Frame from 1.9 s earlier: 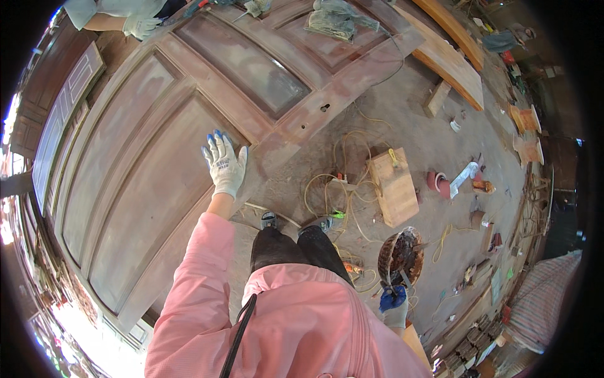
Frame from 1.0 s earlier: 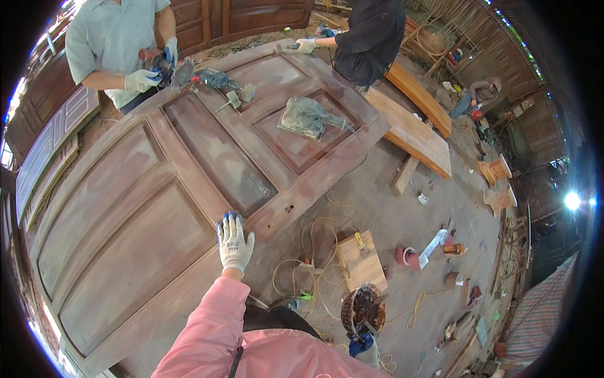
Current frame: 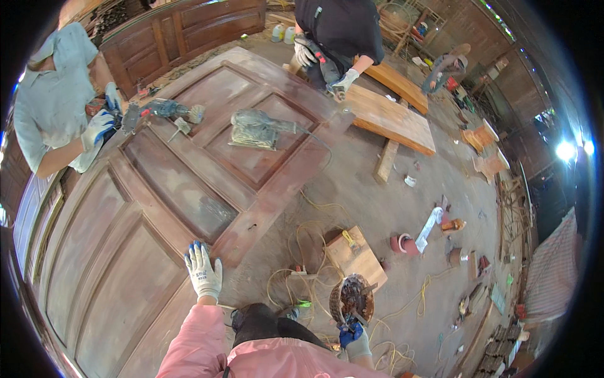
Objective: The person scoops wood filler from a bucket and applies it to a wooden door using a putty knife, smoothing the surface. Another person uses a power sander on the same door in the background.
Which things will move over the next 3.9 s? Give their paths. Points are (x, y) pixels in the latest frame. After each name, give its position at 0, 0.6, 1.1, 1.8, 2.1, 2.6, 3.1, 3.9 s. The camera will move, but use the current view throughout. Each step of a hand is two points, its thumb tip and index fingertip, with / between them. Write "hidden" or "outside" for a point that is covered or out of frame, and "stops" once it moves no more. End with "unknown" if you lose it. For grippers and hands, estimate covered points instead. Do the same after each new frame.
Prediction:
round bucket of brown wood filler: (352, 301) (366, 306) (361, 294) (346, 282) (307, 251) (274, 234) (266, 223) (266, 222)
narrow metal putty knife: (359, 317) (375, 320) (371, 309) (361, 294) (330, 262) (296, 234) (283, 235) (278, 229)
left hand: (218, 261)/(201, 243) (249, 262)/(233, 242) (273, 228)/(259, 210) (280, 258)/(276, 238) (284, 264)/(280, 243) (245, 264)/(250, 250) (256, 272)/(246, 245) (267, 265)/(228, 228)
right hand: (354, 322)/(349, 317) (368, 326)/(363, 323) (365, 320)/(360, 319) (352, 311)/(352, 305) (322, 286)/(323, 277) (304, 243)/(308, 232) (278, 236)/(286, 239) (271, 231)/(281, 232)

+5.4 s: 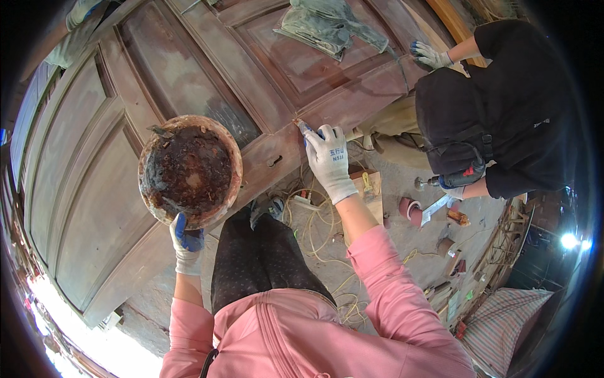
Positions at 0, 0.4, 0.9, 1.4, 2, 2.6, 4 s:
narrow metal putty knife: (302, 126) (314, 125) (303, 123) (299, 128) (310, 122) (293, 134) (304, 124)
right hand: (310, 142)/(304, 130) (316, 136)/(312, 121) (310, 140)/(305, 125) (306, 143)/(299, 127) (309, 134)/(306, 121) (299, 146)/(296, 131) (312, 139)/(305, 125)

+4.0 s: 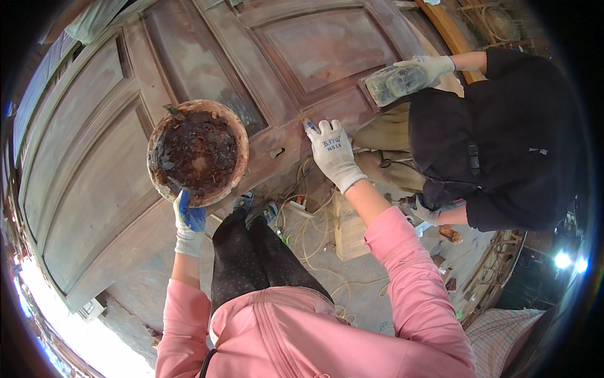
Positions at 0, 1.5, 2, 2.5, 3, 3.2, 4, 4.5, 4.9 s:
round bucket of brown wood filler: (198, 153) (211, 180) (128, 315) (122, 333) (108, 339) (108, 344) (70, 329) (49, 297) (38, 272)
narrow metal putty knife: (308, 124) (331, 168) (265, 264) (106, 283) (69, 285) (61, 275) (46, 234) (46, 247) (47, 233)
left hand: (181, 191)/(187, 179) (199, 213)/(184, 190) (138, 336)/(135, 324) (137, 351)/(133, 339) (122, 354)/(118, 346) (119, 358)/(116, 350) (76, 343)/(74, 336) (52, 312)/(53, 304) (38, 286)/(40, 277)
right hand: (314, 138)/(308, 126) (331, 176)/(333, 159) (261, 265)/(264, 258) (106, 283)/(105, 281) (68, 282)/(69, 281) (61, 274)/(63, 274) (49, 239)/(48, 234) (47, 248)/(45, 242) (48, 237)/(49, 231)

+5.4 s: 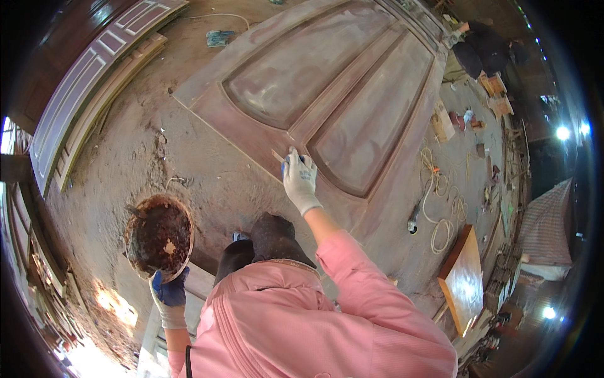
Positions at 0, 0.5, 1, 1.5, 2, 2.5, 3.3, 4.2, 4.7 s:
round bucket of brown wood filler: (160, 237) (164, 228) (173, 216) (175, 173) (184, 157) (208, 129) (147, 18) outside outside
narrow metal putty knife: (277, 157) (288, 173) (306, 205) (325, 209) (332, 218) (347, 165) outside (302, 1) outside
left hand: (157, 274)/(160, 257) (151, 271)/(157, 248) (148, 260)/(163, 233) (145, 213)/(164, 187) (152, 194)/(174, 169) (161, 175)/(183, 148) (109, 48)/(123, 36) outside outside
right hand: (285, 164)/(290, 155) (296, 183)/(302, 178) (311, 217)/(318, 210) (331, 221)/(334, 220) (333, 227)/(335, 224) (353, 185)/(356, 180) (190, 3)/outside outside/(334, 0) (310, 80)/(337, 101)

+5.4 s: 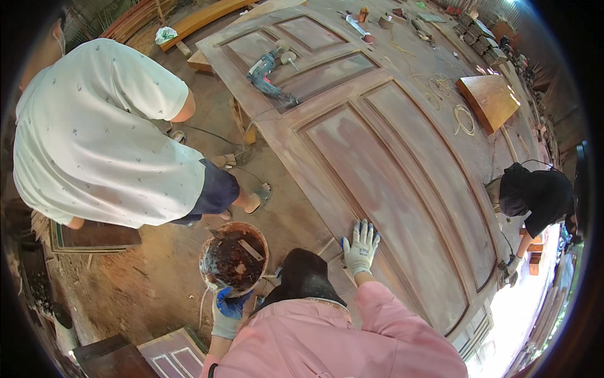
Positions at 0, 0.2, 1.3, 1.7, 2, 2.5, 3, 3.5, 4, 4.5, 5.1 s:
round bucket of brown wood filler: (234, 258) (227, 247) (276, 139) (264, 143) (253, 134) (235, 152) (243, 341) (193, 309) (140, 251) (154, 233) (165, 237)
narrow metal putty knife: (250, 249) (245, 239) (293, 140) (280, 138) (267, 124) (245, 124) (231, 328) (186, 293) (140, 238) (155, 224) (164, 230)
left hand: (226, 291)/(234, 281) (218, 278)/(225, 270) (244, 149)/(250, 144) (244, 162)/(247, 162) (237, 157)/(233, 157) (245, 202)/(238, 193) (270, 343)/(266, 332) (212, 318)/(210, 308) (144, 257)/(150, 249) (159, 238)/(163, 236) (173, 242)/(177, 240)
right hand: (344, 239)/(359, 222) (346, 240)/(361, 222) (312, 145)/(302, 149) (306, 141)/(294, 146) (306, 124)/(297, 128) (281, 106)/(268, 117) (330, 169)/(324, 160) (289, 173)/(292, 170) (293, 182)/(296, 184) (190, 209)/(190, 197) (182, 238)/(189, 225)

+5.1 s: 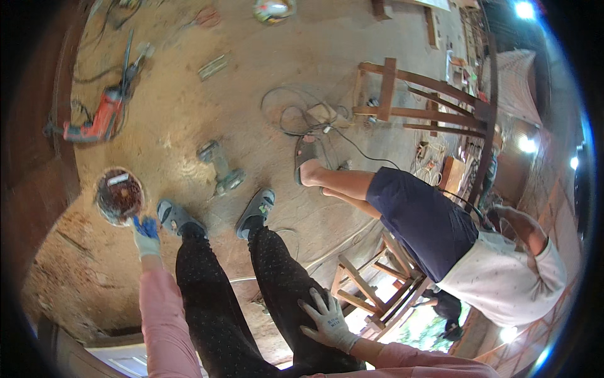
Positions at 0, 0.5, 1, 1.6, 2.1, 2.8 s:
round bucket of brown wood filler: (120, 196) (150, 279) hidden hidden hidden hidden
narrow metal putty knife: (118, 179) (143, 255) hidden hidden hidden hidden
blue power drill with brush attachment: (489, 217) (489, 217) (489, 217) (489, 217) (471, 182) (468, 180)
left hand: (142, 215)/(147, 211) (287, 287)/(286, 277) (466, 138)/(434, 112) (493, 26)/(482, 20) (482, 78)/(487, 77) (482, 79)/(487, 80)
right hand: (304, 326)/(304, 300) (267, 330)/(261, 300) (422, 223)/(410, 142) (500, 144)/(498, 151) (480, 151)/(482, 170) (480, 155)/(479, 161)

